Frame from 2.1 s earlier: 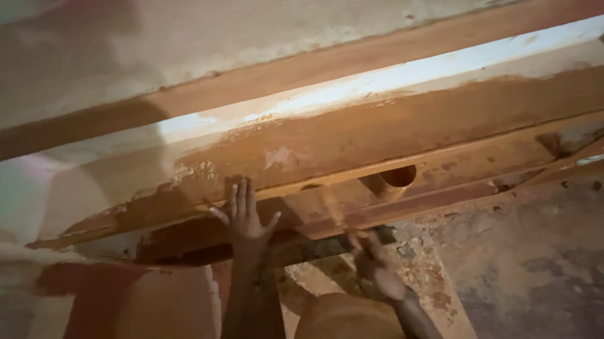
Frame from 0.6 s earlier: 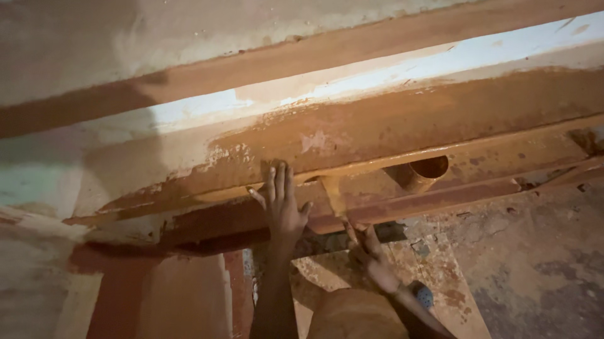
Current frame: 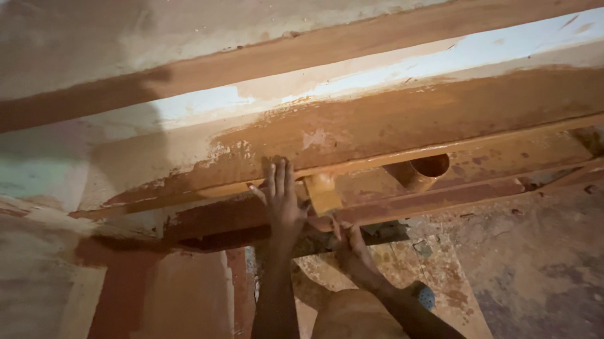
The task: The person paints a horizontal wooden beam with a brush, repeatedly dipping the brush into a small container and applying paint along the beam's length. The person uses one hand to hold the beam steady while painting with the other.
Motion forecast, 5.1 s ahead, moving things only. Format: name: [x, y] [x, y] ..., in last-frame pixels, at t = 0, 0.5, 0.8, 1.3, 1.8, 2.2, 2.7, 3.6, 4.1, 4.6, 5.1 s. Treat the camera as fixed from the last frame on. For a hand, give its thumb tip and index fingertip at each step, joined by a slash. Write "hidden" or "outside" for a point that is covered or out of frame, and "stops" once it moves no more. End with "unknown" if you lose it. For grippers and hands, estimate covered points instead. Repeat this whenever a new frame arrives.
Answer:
wide flat paintbrush: [328, 205] [448, 187] [378, 197] [471, 191] [385, 196] [274, 211] [304, 202] [297, 200] [302, 204] [345, 207] [253, 217]
left hand: [309, 197]/[289, 161] [309, 193]/[277, 159] [300, 189]/[269, 156] [298, 191]/[272, 160] [282, 201]/[246, 171] [200, 215]/[157, 187] stops
right hand: [337, 239]/[340, 208] [437, 220]/[446, 199] [389, 229]/[390, 204] [475, 218]/[462, 208] [374, 234]/[378, 218] [278, 246]/[276, 239] [312, 236]/[313, 206] [302, 233]/[300, 205] [297, 243]/[301, 217] [348, 226]/[345, 210] [260, 253]/[262, 223]

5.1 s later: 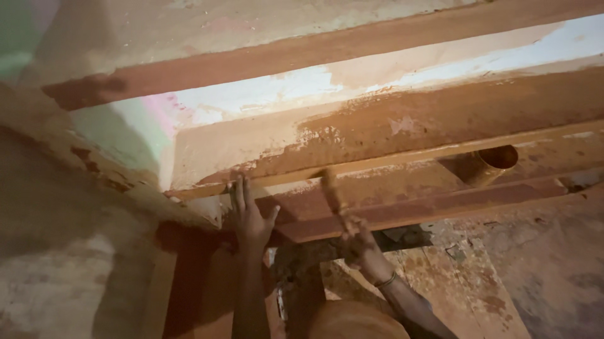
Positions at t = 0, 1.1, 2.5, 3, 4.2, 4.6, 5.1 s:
wide flat paintbrush: [337, 202] [387, 186] [400, 193] [296, 212] [322, 207] [296, 223] [316, 206]
left hand: [280, 203]/[245, 173] [283, 206]/[246, 171] [286, 207]/[247, 172] [278, 210]/[245, 172] [319, 228]/[294, 210] [310, 243]/[300, 234] [316, 222]/[314, 207]
right hand: [347, 238]/[346, 209] [380, 215]/[379, 205] [379, 225]/[370, 222] [308, 239]/[299, 219] [337, 240]/[333, 213] [349, 230]/[350, 191] [368, 184]/[372, 146]

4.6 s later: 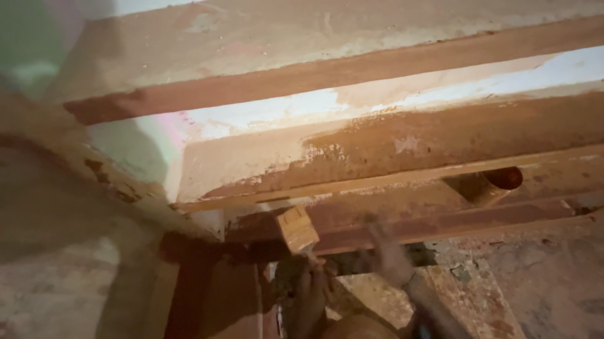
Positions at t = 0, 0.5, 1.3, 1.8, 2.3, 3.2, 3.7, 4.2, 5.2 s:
wide flat paintbrush: [300, 237] [321, 221] [362, 228] [237, 237] [354, 221] [336, 222] [220, 244] [321, 222] [284, 222]
left hand: [314, 258]/[304, 249] [321, 238]/[319, 222] [354, 250]/[350, 232] [257, 250]/[244, 235] [347, 243]/[348, 226] [331, 247]/[332, 237] [244, 247]/[236, 238] [318, 249]/[318, 244] [291, 249]/[280, 235]
right hand: [353, 246]/[356, 208] [373, 201]/[378, 163] [370, 204]/[375, 160] [365, 206]/[374, 161] [368, 204]/[374, 159] [371, 204]/[377, 161] stops

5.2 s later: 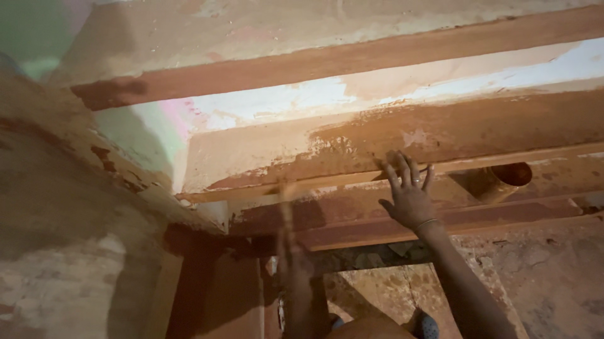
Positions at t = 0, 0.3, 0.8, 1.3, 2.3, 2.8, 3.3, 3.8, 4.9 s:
wide flat paintbrush: [287, 215] [228, 227] [327, 214] [287, 220] [431, 203] [337, 219] [448, 203] [322, 205] [310, 219]
left hand: [294, 242]/[283, 228] [248, 244]/[237, 230] [326, 235]/[319, 219] [298, 232]/[285, 217] [427, 239]/[418, 218] [358, 233]/[334, 215] [437, 243]/[441, 215] [341, 241]/[320, 222] [326, 247]/[312, 231]
right hand: [374, 199]/[383, 155] [373, 199]/[383, 155] [373, 201]/[382, 156] [372, 202]/[374, 158] [441, 199]/[455, 155] [436, 200]/[450, 156] [441, 199]/[451, 156] [438, 194]/[460, 153] [442, 194]/[461, 152]

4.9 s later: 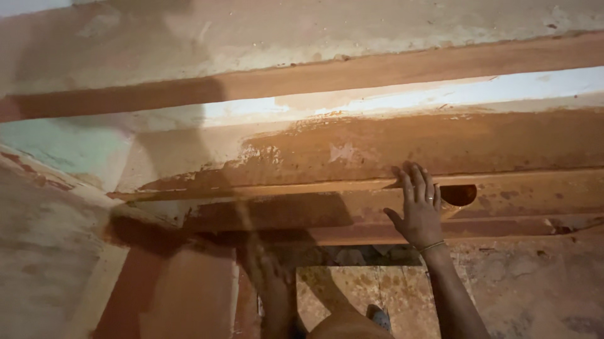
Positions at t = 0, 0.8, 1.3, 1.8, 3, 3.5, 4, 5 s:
wide flat paintbrush: [247, 224] [274, 217] [302, 213] [241, 229] [291, 217] [370, 208] [226, 227] [212, 226]
left hand: [257, 253]/[251, 235] [262, 246]/[258, 228] [300, 236]/[295, 221] [252, 245]/[248, 231] [298, 238]/[289, 225] [359, 244]/[355, 226] [245, 249]/[234, 237] [225, 241]/[221, 227]
right hand: [385, 208]/[404, 169] [395, 207]/[404, 167] [400, 206]/[404, 166] [399, 205]/[405, 167] [395, 208]/[407, 168] [407, 209]/[404, 168] [405, 211]/[402, 170] [401, 207]/[410, 165]

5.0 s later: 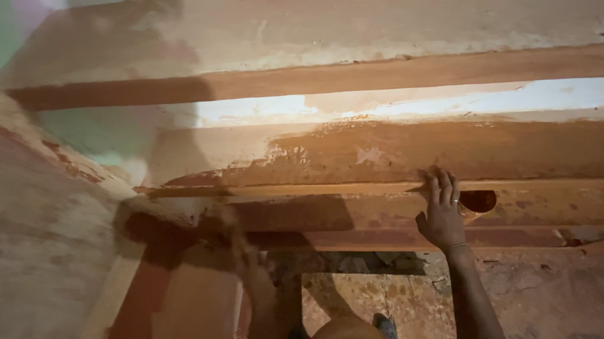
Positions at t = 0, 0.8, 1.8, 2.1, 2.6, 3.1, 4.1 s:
wide flat paintbrush: [233, 224] [245, 223] [252, 228] [356, 222] [250, 229] [365, 221] [400, 217]
left hand: [248, 240]/[241, 226] [256, 244]/[252, 232] [265, 248]/[256, 233] [349, 252]/[348, 238] [273, 247]/[262, 232] [355, 253]/[349, 235] [394, 249]/[393, 224]

